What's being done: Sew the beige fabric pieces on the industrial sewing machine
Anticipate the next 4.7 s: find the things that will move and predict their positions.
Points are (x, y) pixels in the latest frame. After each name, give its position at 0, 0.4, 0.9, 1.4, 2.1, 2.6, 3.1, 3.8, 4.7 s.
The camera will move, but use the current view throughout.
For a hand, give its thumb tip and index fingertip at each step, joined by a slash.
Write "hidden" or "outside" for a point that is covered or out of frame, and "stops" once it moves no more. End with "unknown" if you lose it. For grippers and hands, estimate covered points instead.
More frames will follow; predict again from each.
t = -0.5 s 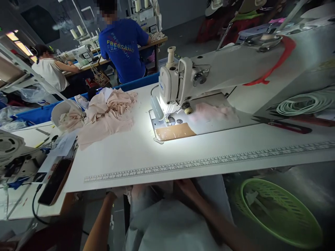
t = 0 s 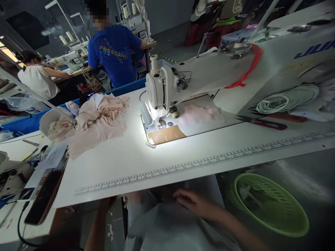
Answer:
beige fabric piece: (97, 137) (97, 137) (97, 137) (97, 137) (97, 137) (97, 137) (88, 138) (125, 150) (139, 144)
right hand: (178, 199)/(174, 201) (213, 124)/(208, 126) (208, 116)/(206, 118) (209, 115)/(208, 117) (212, 119)/(209, 121) (187, 114)/(180, 111) (193, 114)/(185, 110) (161, 142)/(162, 140) (170, 135)/(171, 141)

